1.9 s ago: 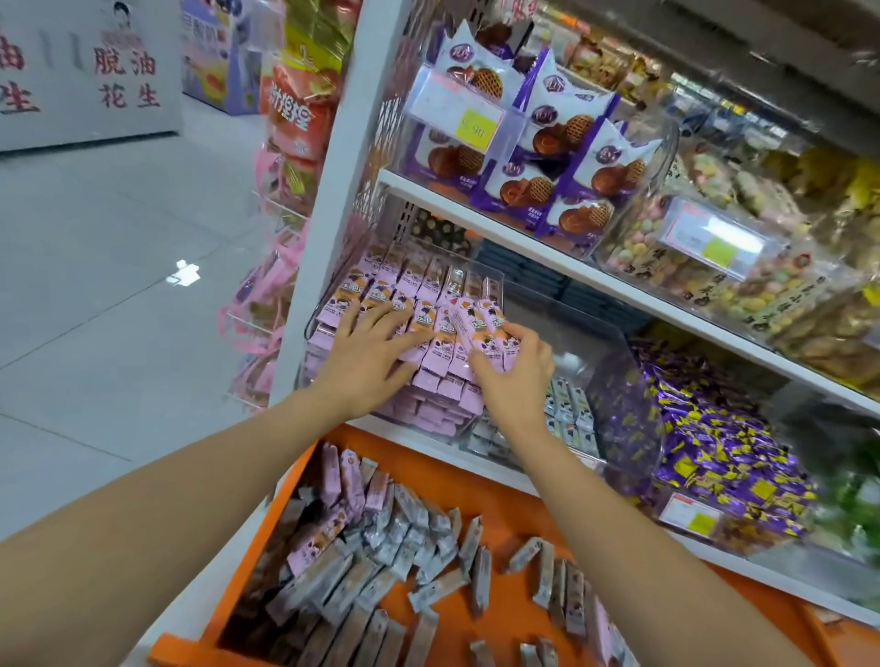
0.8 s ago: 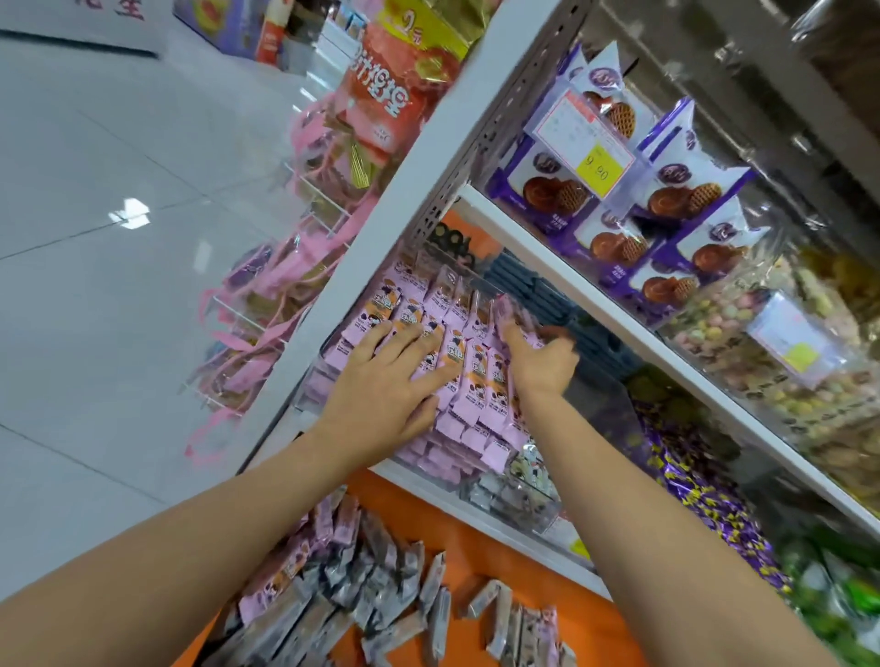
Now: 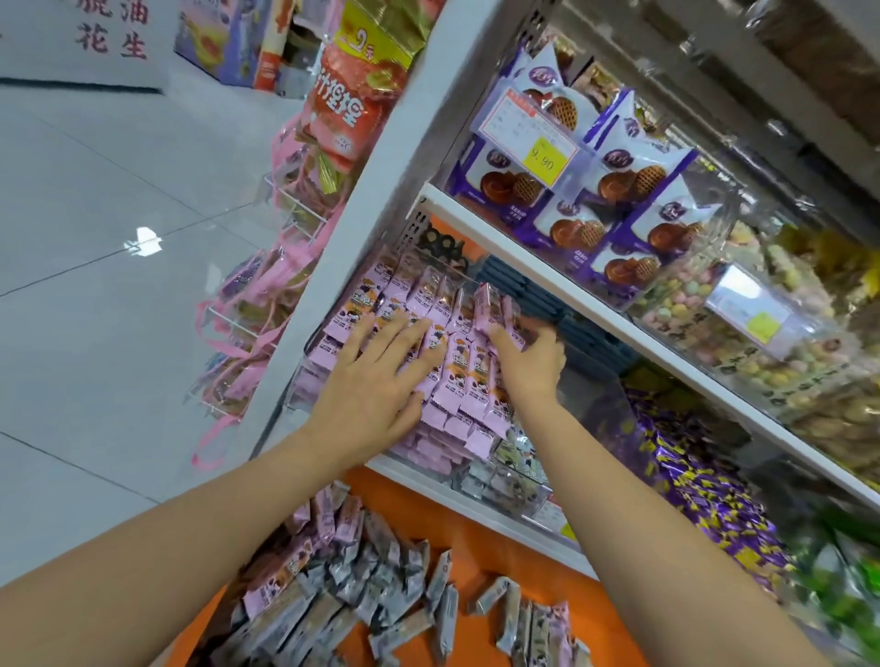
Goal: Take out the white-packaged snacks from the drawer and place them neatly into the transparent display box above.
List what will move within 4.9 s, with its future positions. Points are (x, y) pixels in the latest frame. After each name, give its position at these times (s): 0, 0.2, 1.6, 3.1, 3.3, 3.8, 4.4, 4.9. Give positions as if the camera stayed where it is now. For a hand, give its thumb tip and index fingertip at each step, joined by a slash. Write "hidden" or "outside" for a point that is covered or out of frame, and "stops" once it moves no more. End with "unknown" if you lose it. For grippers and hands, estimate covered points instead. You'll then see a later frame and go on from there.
second pair of pink snack bars: hidden hidden (340, 504) (349, 525) (363, 528) (384, 541) (387, 549) (437, 547)
left hand: (417, 388)/(432, 353) (433, 429)/(447, 408) (332, 530)/(337, 502) (338, 559)/(338, 527) (358, 568)/(347, 516) (380, 583)/(368, 524) (394, 597)/(386, 556) (446, 536)/(443, 541)
right hand: (490, 320)/(522, 327) (510, 354)/(521, 345) (388, 566)/(385, 551) (363, 557)/(370, 525) (370, 549)/(379, 524) (389, 571)/(387, 545) (410, 576)/(412, 555) (418, 617)/(464, 542)

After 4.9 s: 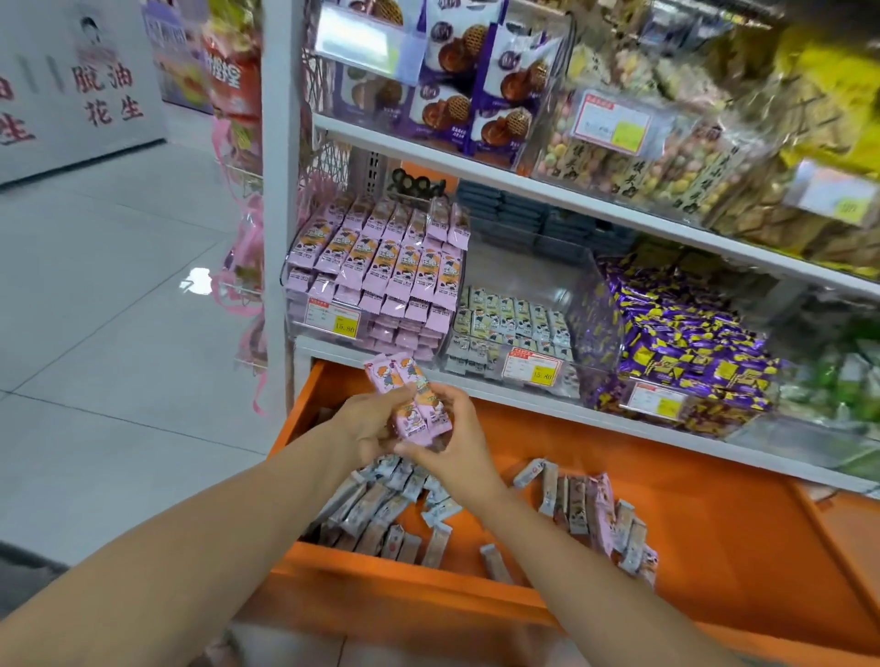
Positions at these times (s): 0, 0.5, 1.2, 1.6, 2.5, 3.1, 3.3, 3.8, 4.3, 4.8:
second pair of pink snack bars: (408, 397) (431, 288) (406, 208) (398, 206) (405, 212) stops
left hand: (418, 391)/(421, 399) (386, 282)/(384, 295) (352, 290)/(361, 260) (351, 289)/(361, 261) (353, 290)/(362, 258) (392, 378)/(396, 371) (375, 433)/(382, 421) (389, 470)/(402, 442) (395, 500)/(411, 478) (413, 474)/(427, 444)
right hand: (395, 440)/(426, 387) (426, 318)/(456, 282) (391, 209)/(436, 205) (386, 209)/(419, 223) (420, 233)/(423, 210) (449, 312)/(435, 300) (463, 359)/(448, 350) (444, 438)/(433, 427) (432, 461)/(429, 456) (455, 481)/(458, 461)

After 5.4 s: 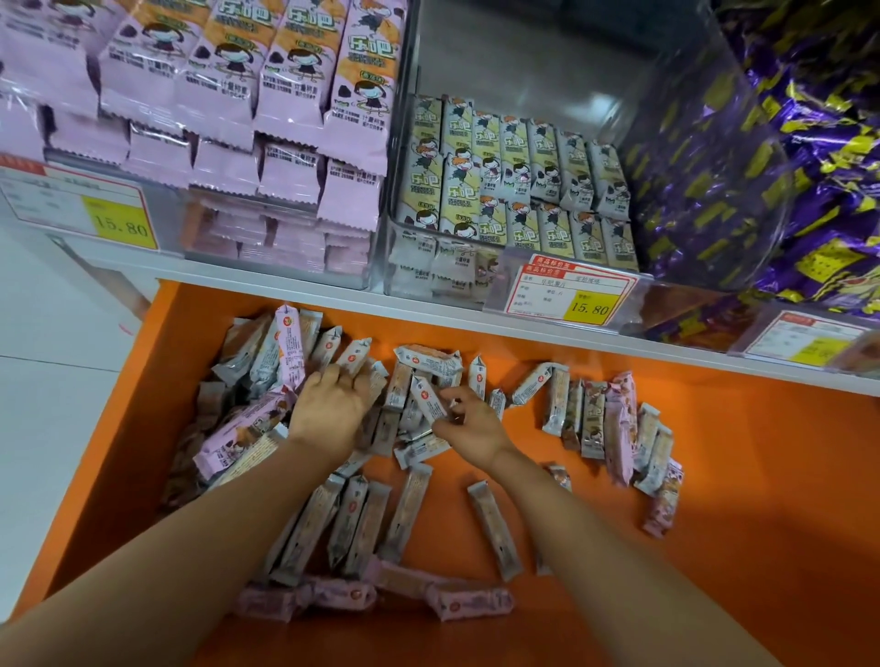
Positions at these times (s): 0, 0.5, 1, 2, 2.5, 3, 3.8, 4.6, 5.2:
first pair of white snack bars: (410, 396) (399, 393) (393, 413) (418, 434) (537, 349) (552, 156) (518, 208) stops
left hand: (354, 424)/(354, 377) (378, 435)/(387, 387) (394, 427)/(394, 415) (443, 452)/(429, 431) (576, 330)/(505, 339) (453, 327)/(474, 203) (419, 351)/(462, 274) (354, 440)/(359, 422) (369, 452)/(364, 438)
right hand: (437, 419)/(441, 390) (409, 423)/(425, 382) (392, 455)/(413, 400) (445, 484)/(462, 435) (508, 431)/(591, 333) (539, 174)/(594, 146) (543, 181)/(532, 179) (423, 433)/(419, 425) (419, 414)/(419, 411)

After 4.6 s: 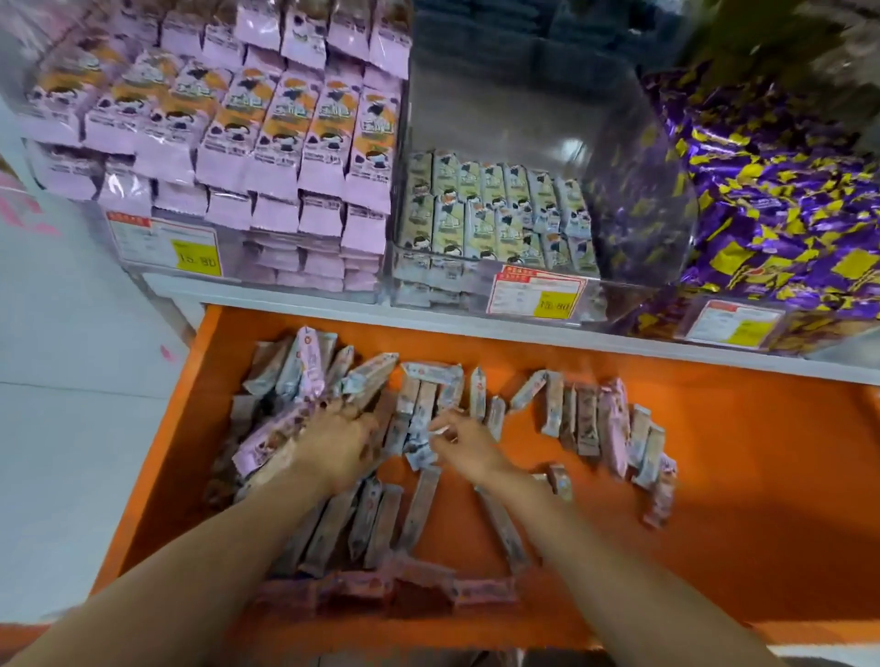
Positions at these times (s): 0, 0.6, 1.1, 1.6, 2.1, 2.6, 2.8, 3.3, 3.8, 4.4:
second pair of white snack bars: hidden (409, 422) (407, 430) (399, 413) (393, 430) (405, 391) (409, 399) (410, 408) (407, 392) (411, 381)
left hand: (369, 442)/(373, 427) (383, 456)/(377, 443) (376, 405)/(377, 411) (342, 389)/(351, 391) (338, 400)/(353, 410) (342, 382)/(325, 406) (373, 414)/(370, 403) (361, 461)/(367, 443) (399, 453)/(384, 442) (426, 417)/(389, 417)
right hand: (430, 433)/(426, 428) (426, 422)/(426, 419) (445, 444)/(436, 434) (444, 432)/(429, 420) (424, 465)/(392, 429) (440, 414)/(448, 402) (435, 422)/(431, 419) (451, 418)/(428, 426) (425, 425)/(429, 406) (431, 458)/(432, 428)

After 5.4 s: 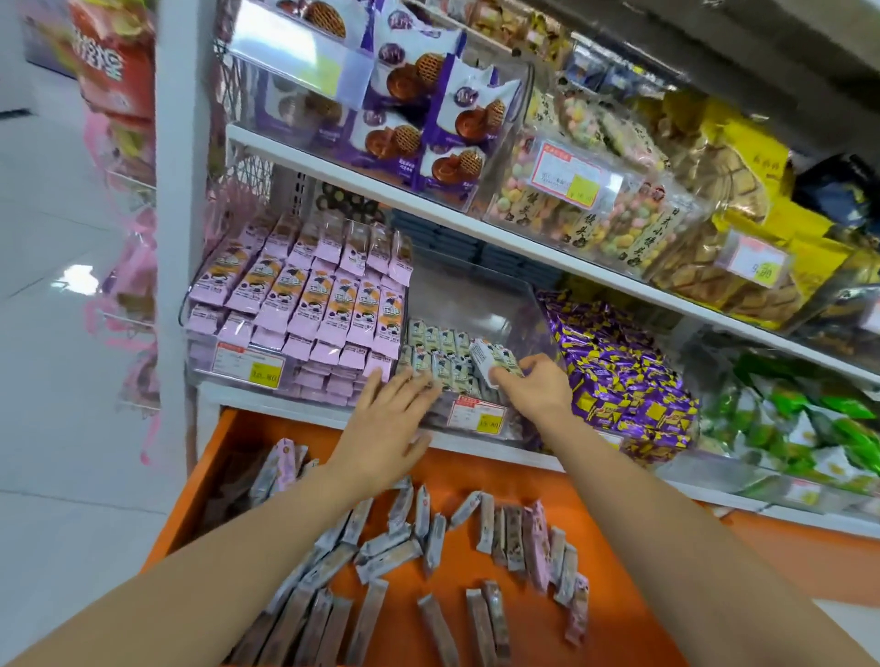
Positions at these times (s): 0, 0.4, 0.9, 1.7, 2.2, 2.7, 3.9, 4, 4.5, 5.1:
second pair of white snack bars: (495, 363) (487, 380) stops
third pair of white snack bars: hidden hidden hidden hidden hidden (408, 544) (368, 483) (372, 486) (379, 490) (398, 458)
left hand: (434, 423)/(441, 371) (418, 443)/(434, 389) (414, 435)/(433, 396) (365, 564)/(376, 541) (389, 562)/(387, 546) (372, 554)/(370, 546) (381, 526)/(365, 492) (384, 529)/(375, 497) (395, 503)/(393, 495) (419, 474)/(401, 473)
right hand: (494, 367)/(520, 366) (477, 389)/(501, 399) (485, 373)/(486, 364) (416, 548)/(419, 540) (426, 559)/(429, 555) (444, 543)/(452, 543) (387, 481)/(382, 485) (400, 486)/(386, 491) (397, 506)/(403, 480) (393, 508)/(419, 462)

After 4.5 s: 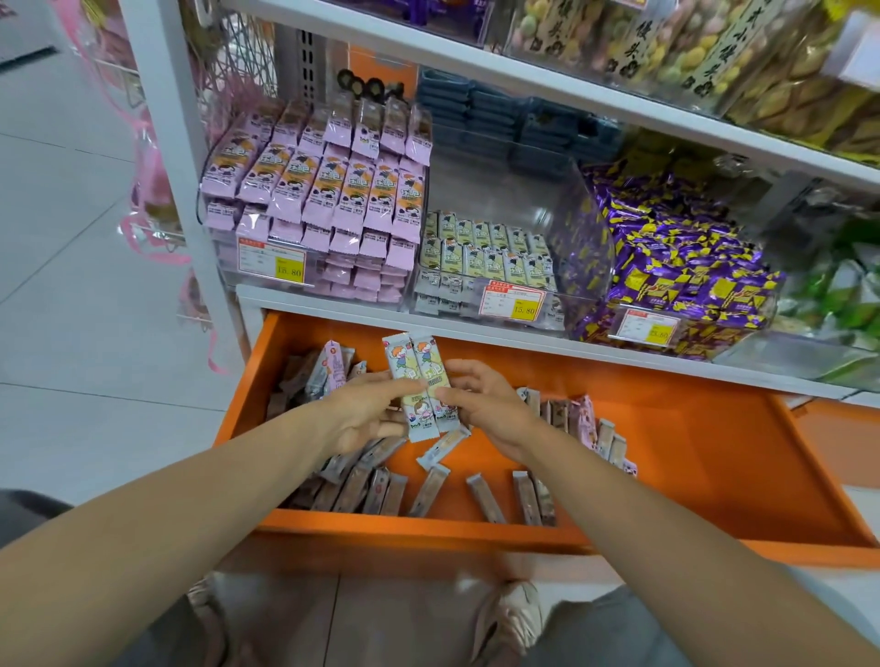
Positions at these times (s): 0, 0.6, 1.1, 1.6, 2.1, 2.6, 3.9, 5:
third pair of white snack bars: (419, 384) (435, 353) (465, 319) (498, 258) (466, 204) (446, 219) (437, 219) (437, 219)
white snack bar with brown back: (443, 448) (443, 448) (443, 448) (443, 448) (443, 448) (443, 448) (443, 448) (463, 427)
white snack bar with clear back: (408, 408) (408, 408) (408, 408) (408, 408) (408, 408) (408, 408) (408, 408) (423, 440)
left hand: (430, 389)/(429, 383) (450, 359)/(434, 361) (473, 312)/(464, 324) (471, 255)/(465, 278) (402, 216)/(405, 195) (401, 217)/(404, 196) (401, 437)/(389, 448) (420, 440)/(425, 436)
right hand: (433, 392)/(439, 370) (425, 390)/(450, 348) (457, 341)/(482, 309) (491, 279)/(518, 259) (450, 196)/(483, 204) (430, 202)/(458, 213) (444, 428)/(446, 416) (450, 441)/(455, 430)

